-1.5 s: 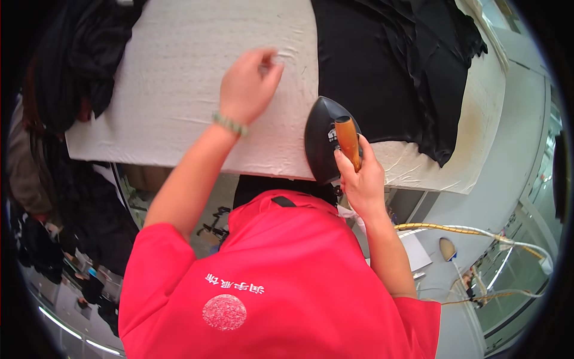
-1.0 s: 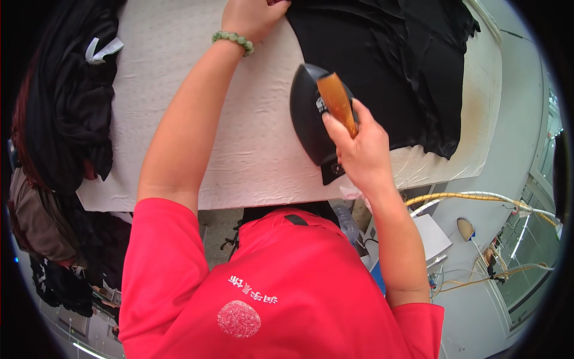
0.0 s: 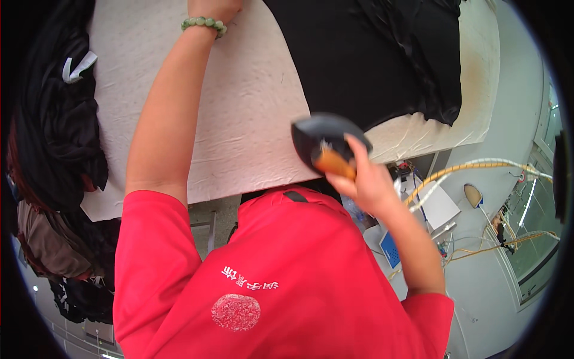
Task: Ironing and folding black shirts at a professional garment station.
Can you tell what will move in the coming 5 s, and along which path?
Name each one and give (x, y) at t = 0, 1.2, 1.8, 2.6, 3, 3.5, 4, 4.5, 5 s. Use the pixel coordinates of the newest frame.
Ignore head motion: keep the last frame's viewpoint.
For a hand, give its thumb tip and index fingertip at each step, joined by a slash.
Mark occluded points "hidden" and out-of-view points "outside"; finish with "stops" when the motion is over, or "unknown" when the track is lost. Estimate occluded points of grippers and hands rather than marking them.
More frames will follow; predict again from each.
black steam iron with wooden handle: (330, 146) (327, 126) (469, 111) (373, 144) (353, 163) (474, 89) stops
black long-sleeved shirt: (377, 54) (377, 54) (377, 54) (392, 66) (393, 69) (407, 48) (393, 30) (404, 100) (409, 100)
left hand: outside (233, 144)/(232, 139) (310, 156)/(296, 156) (313, 154)/(304, 155) (302, 149)/(293, 147) (308, 135)/(297, 138) (298, 99)/(275, 106) (295, 183)/(287, 184) (305, 136)/(292, 137)
right hand: (330, 169)/(350, 130) (335, 134)/(348, 107) (471, 111)/(475, 98) (382, 155)/(384, 123) (366, 185)/(363, 150) (479, 85)/(482, 85) (446, 86)/(449, 83) (456, 135)/(455, 139) (479, 91)/(488, 88)

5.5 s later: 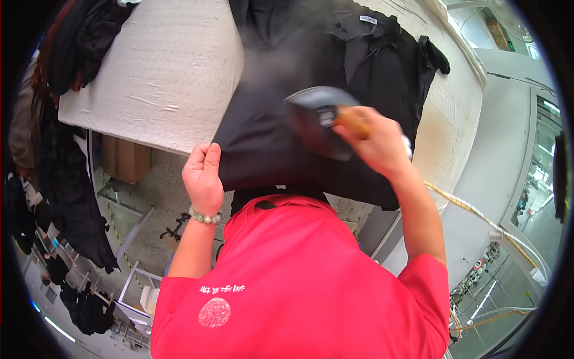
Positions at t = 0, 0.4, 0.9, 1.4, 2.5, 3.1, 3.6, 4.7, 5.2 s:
black steam iron with wooden handle: (326, 121) (393, 77) (438, 152) stops
black long-sleeved shirt: (336, 94) (318, 103) (333, 93) (328, 108) (395, 34) (331, 84) (320, 85) (145, 256) (112, 253)
left hand: (214, 148)/(219, 152) (213, 151)/(214, 151) (292, 4)/outside outside/(239, 0) (165, 70)/(173, 54) (204, 159)/(205, 149) (215, 141)/(214, 138) (135, 335)/(131, 333) (119, 334)/(119, 330)
right hand: (347, 126)/(358, 110) (399, 90)/(413, 84) (448, 129)/(460, 123) (426, 74)/(426, 66) (485, 157)/(490, 147) (416, 188)/(417, 181) (404, 176)/(407, 172) (61, 221)/(92, 250) (31, 187)/(38, 193)

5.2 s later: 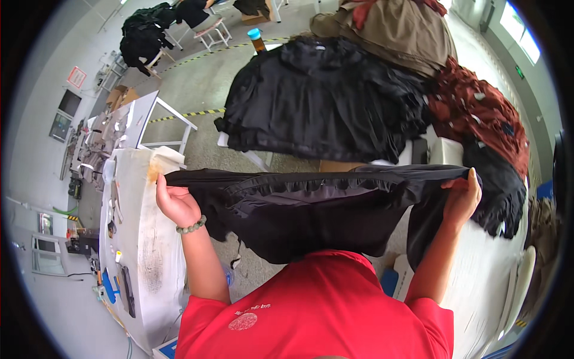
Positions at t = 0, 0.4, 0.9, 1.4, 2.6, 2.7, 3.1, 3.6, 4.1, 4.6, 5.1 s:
black long-sleeved shirt: (314, 214) (312, 140) (324, 118) (325, 128) (326, 101) stops
left hand: (156, 179)/(168, 184) (191, 92)/(197, 110) (246, 44)/(245, 56) (281, 64)/(275, 56) outside outside outside/(356, 26) (490, 342)/(483, 338) (416, 337)/(442, 350) (456, 284)/(491, 230) (383, 307)/(385, 311)
right hand: (472, 172)/(459, 173) (440, 103)/(439, 94) (395, 47)/(397, 51) (389, 90)/(396, 78) (389, 160)/(392, 158) (388, 166)/(389, 163) (397, 228)/(398, 226) (377, 291)/(377, 289) (374, 282)/(375, 280) (384, 281)/(386, 279) (389, 288)/(411, 284)

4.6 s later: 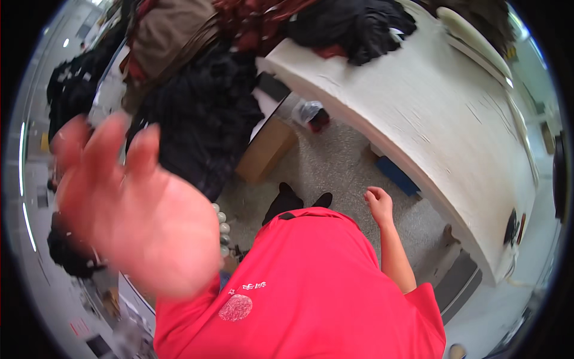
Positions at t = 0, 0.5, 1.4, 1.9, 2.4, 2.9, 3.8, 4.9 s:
black long-sleeved shirt: (359, 27) (359, 27) (361, 22) (432, 52) (429, 147) (481, 139) (466, 177) (479, 129)
left hand: (184, 292)/(155, 197) (377, 219)/(385, 216) (377, 53)/(363, 36) (487, 103)/(483, 102) (425, 126)/(417, 113) (451, 151)/(451, 148) (478, 63)/(475, 65) (389, 10)/(385, 5)
right hand: (367, 189)/(368, 184) (348, 214)/(359, 190) (446, 192)/(446, 190) (457, 192)/(454, 192) (464, 201)/(466, 190) (507, 189)/(511, 184) (500, 193)/(504, 187) (529, 240)/(527, 240)

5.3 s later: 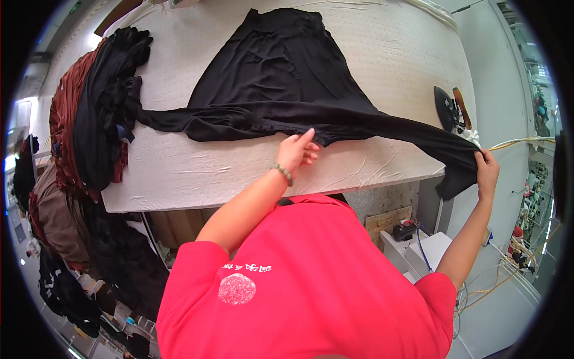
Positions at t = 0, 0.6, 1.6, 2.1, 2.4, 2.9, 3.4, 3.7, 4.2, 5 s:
black long-sleeved shirt: (278, 85) (295, 102) (335, 111) (346, 123) (285, 52) (271, 93) (276, 107) (269, 115) (274, 124) (289, 130)
left hand: (311, 134)/(312, 140) (286, 174)/(290, 184) (200, 202)/(209, 192) (221, 184)/(227, 162) (116, 19)/(105, 20) (202, 148)/(204, 150) (175, 152)/(176, 147) (206, 164)/(207, 162) (212, 179)/(206, 173) (308, 115)/(311, 108)
right hand: (478, 150)/(476, 149) (454, 116)/(453, 114) (423, 116)/(419, 109) (480, 121)/(476, 114) (479, 63)/(479, 53) (421, 138)/(422, 130) (424, 119)/(426, 109) (417, 141)/(415, 135) (427, 143)/(421, 136) (419, 135)/(421, 133)

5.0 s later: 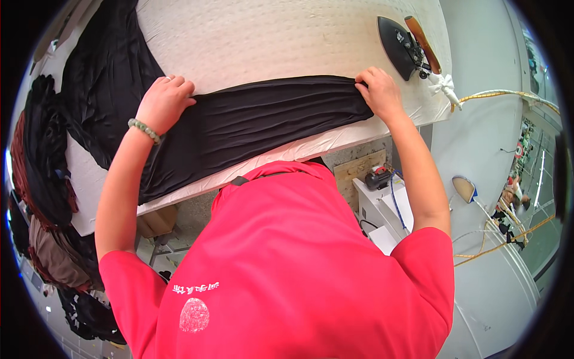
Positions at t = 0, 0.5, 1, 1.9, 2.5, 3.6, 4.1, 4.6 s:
black steam iron with wooden handle: (406, 48) (406, 48) (406, 48) (406, 48) (396, 40) (302, 65) (307, 68) (278, 69)
black long-sleeved shirt: (166, 130) (158, 131) (155, 133) (147, 118) (180, 133) (189, 143) (190, 150) (167, 138)
left hand: (190, 100)/(190, 91) (183, 104)/(178, 101) (184, 100)/(177, 99) (182, 91)/(178, 88) (359, 86)/(359, 66) (349, 94)/(346, 81) (185, 109)/(186, 100) (178, 93)/(171, 96)
right hand: (359, 84)/(362, 81) (359, 79)/(363, 76) (360, 69)/(364, 68) (353, 62)/(360, 61) (400, 47)/(403, 37) (318, 58)/(302, 47) (318, 68)/(304, 54) (282, 68)/(271, 49)

